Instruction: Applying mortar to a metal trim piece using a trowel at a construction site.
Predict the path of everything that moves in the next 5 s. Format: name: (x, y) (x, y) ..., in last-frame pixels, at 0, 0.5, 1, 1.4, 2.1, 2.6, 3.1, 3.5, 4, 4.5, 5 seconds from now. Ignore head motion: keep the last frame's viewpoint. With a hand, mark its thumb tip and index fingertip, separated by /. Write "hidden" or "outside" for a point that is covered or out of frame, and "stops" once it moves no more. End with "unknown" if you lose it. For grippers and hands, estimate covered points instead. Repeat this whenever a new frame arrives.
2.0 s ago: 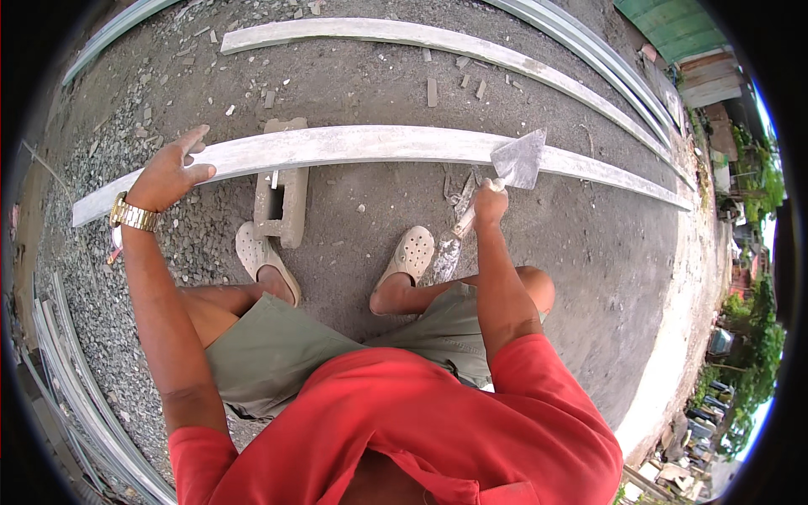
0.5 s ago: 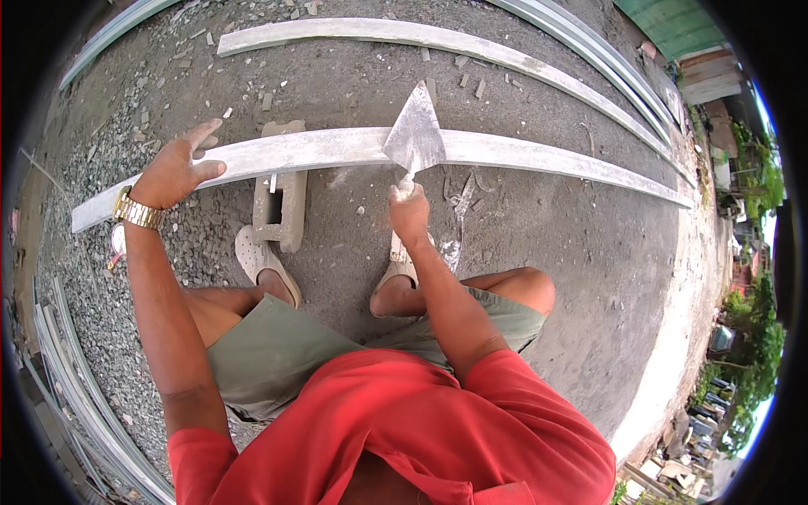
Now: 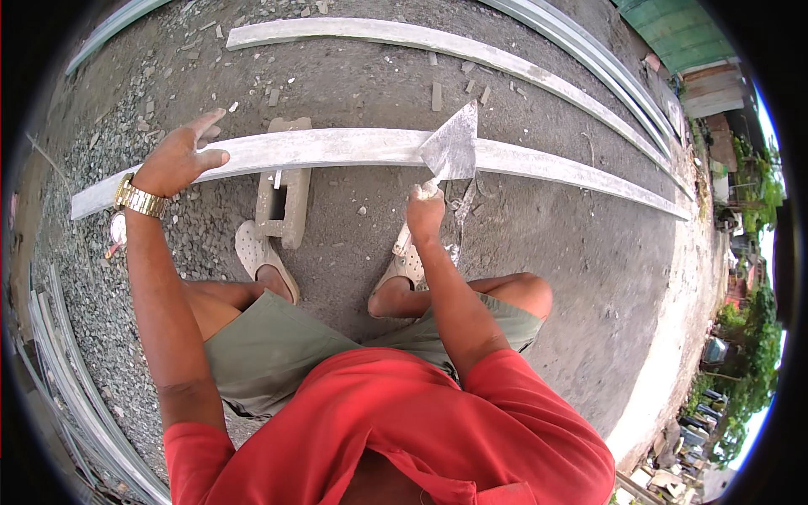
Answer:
pointed steel trowel with wooden handle: (446, 159) (403, 151) (451, 158) (472, 157) (449, 155) (456, 164) (372, 150) (463, 147) (367, 137) (418, 139) (451, 141)
left hand: (220, 162)/(219, 114) (231, 154)/(226, 109) (205, 162)/(203, 115) (210, 164)/(205, 118) (225, 157)/(225, 108) (206, 164)/(203, 120) (213, 158)/(209, 111) (202, 156)/(197, 111) (230, 154)/(226, 107) (204, 158)/(199, 112) (198, 162)/(195, 115)
right hand: (419, 187)/(431, 188) (380, 185)/(392, 186) (413, 185)/(421, 187) (445, 182)/(448, 186) (425, 186)/(434, 186) (439, 195)/(449, 196) (350, 183)/(363, 184) (441, 164)/(439, 175) (356, 167)/(362, 169) (386, 166)/(393, 172) (416, 156)/(418, 161)

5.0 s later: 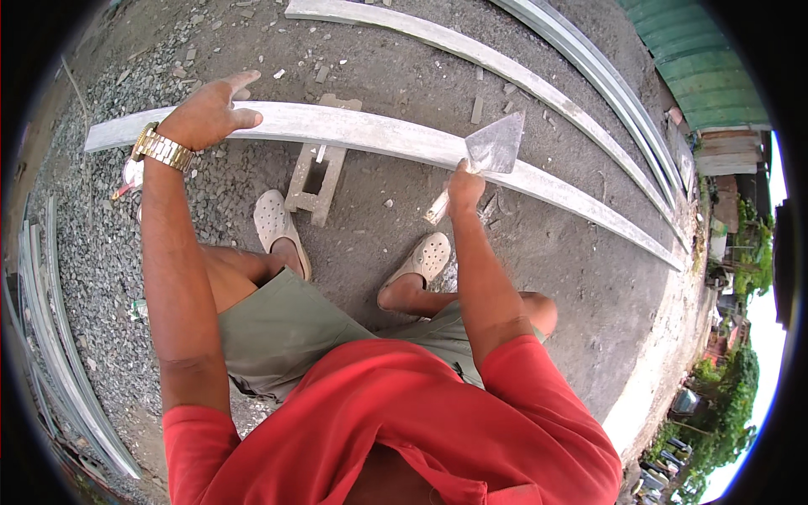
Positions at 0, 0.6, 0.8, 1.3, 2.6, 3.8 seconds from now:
pointed steel trowel with wooden handle: (489, 155) (496, 158) (384, 124) (505, 156) (460, 183) (429, 173)
left hand: (256, 115)/(262, 68) (264, 111)/(268, 63) (269, 119)/(269, 72) (249, 116)/(247, 71) (225, 120)/(222, 77) (252, 135)/(242, 90)
right hand: (453, 162)/(453, 168) (467, 161)/(468, 167) (363, 151)/(379, 155) (496, 195)/(505, 190) (469, 219)/(482, 205) (429, 218)/(442, 218)

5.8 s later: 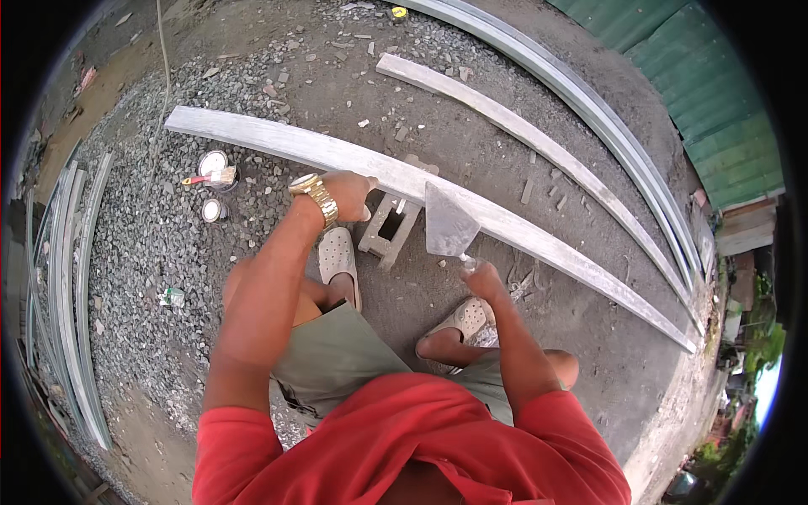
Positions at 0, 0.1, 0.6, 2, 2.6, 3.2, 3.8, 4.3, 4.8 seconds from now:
pointed steel trowel with wooden handle: (451, 235) (488, 262) (494, 250) (485, 204) (464, 197) (431, 175) (498, 246) (443, 180) (398, 156)
left hand: (365, 206)/(371, 172) (360, 222)/(369, 195) (385, 203)/(396, 170) (374, 174)/(380, 137) (379, 171)/(386, 134) (410, 197)/(401, 161) (484, 265)/(478, 248) (429, 194)/(419, 188) (403, 175)/(390, 171)
right hand: (456, 263)/(467, 265) (485, 295)/(494, 296) (493, 285)/(501, 287) (486, 229)/(476, 244) (466, 224)/(459, 240) (437, 206)/(438, 220) (509, 310)/(505, 303) (510, 311)/(502, 308) (495, 311)/(488, 312)

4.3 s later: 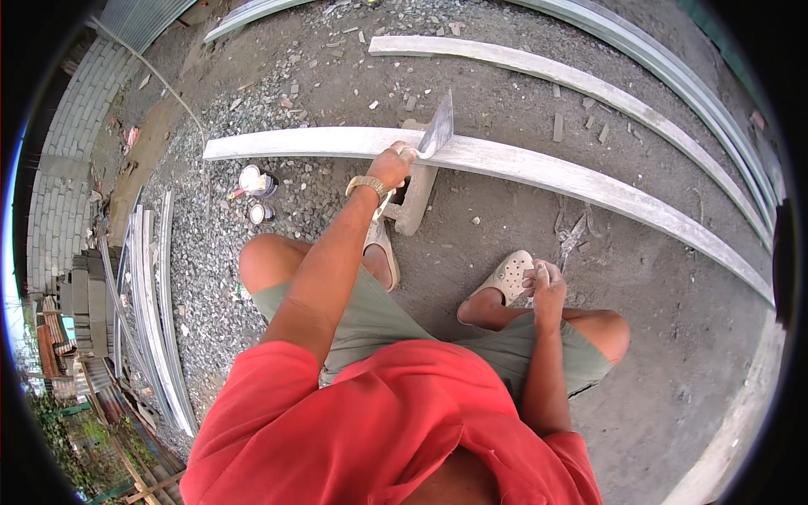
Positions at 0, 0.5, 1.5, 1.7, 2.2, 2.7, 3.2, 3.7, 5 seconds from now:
pointed steel trowel with wooden handle: (432, 139) (384, 131) (492, 197) (456, 200) (409, 178) (426, 194) (401, 193) (373, 186) (381, 183)
left hand: (418, 157)/(413, 154) (392, 146)/(384, 147) (481, 220)/(473, 217) (439, 216)/(435, 202) (392, 195)/(388, 192) (395, 209)/(394, 200) (377, 207)/(377, 202) (354, 201)/(355, 198) (354, 194)/(352, 194)
right hand: (540, 265)/(533, 263) (525, 266)/(520, 269) (511, 271)/(510, 277) (509, 269)/(507, 275) (509, 272)/(508, 275) (512, 271)/(510, 275) stops

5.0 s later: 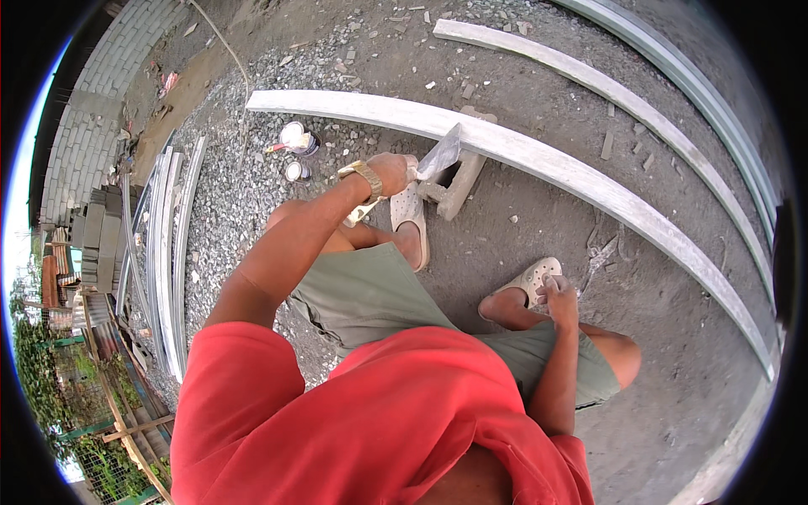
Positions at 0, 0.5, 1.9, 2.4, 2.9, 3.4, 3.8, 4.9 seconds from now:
pointed steel trowel with wooden handle: (432, 163) (475, 178) (406, 141) (540, 195) (500, 175) (514, 181) (507, 178) (530, 194)
left hand: (403, 168)/(400, 168) (446, 185)/(444, 180) (405, 162)/(400, 157) (557, 232)/(554, 227) (526, 193)/(525, 210) (542, 203)/(538, 221) (536, 199)/(536, 218) (543, 210)/(539, 226)
right hand: (547, 276)/(543, 282) (546, 275)/(542, 281) (514, 259)/(508, 268) (533, 268)/(538, 265) (512, 253)/(530, 223) (522, 261)/(541, 228) (518, 260)/(538, 229) (522, 269)/(545, 239)

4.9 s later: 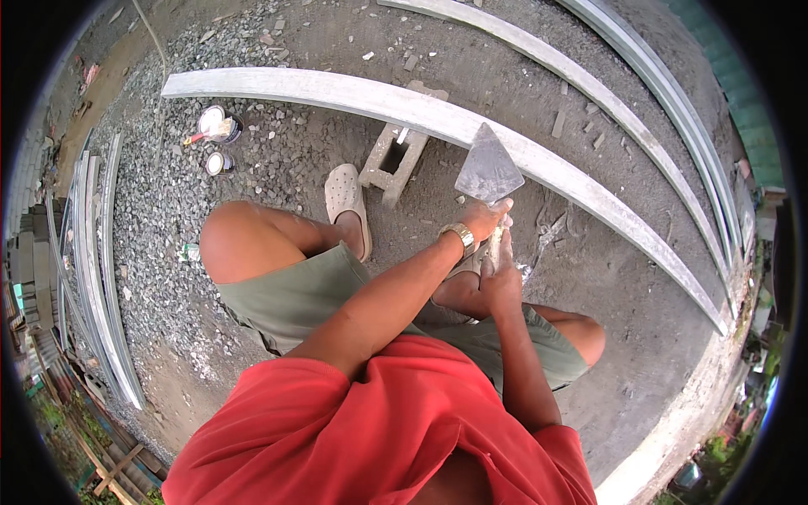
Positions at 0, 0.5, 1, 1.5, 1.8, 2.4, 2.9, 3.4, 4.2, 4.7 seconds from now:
pointed steel trowel with wooden handle: (489, 181) (470, 168) (513, 195) (477, 172) (511, 190) (466, 163) (387, 137) (517, 205) (510, 207) (444, 176)
left hand: (502, 198)/(496, 213) (493, 189)/(490, 205) (527, 218)/(516, 237) (501, 194)/(496, 213) (522, 214)/(512, 231) (483, 182)/(481, 199) (416, 151)/(417, 167) (442, 83)/(423, 70) outside outside
right hand: (482, 260)/(505, 228) (477, 250)/(497, 219) (493, 274)/(520, 249) (483, 260)/(504, 229) (495, 270)/(521, 244) (466, 247)/(489, 216) (416, 207)/(427, 178) (516, 248)/(525, 239) (505, 250)/(511, 249) (467, 226)/(479, 220)

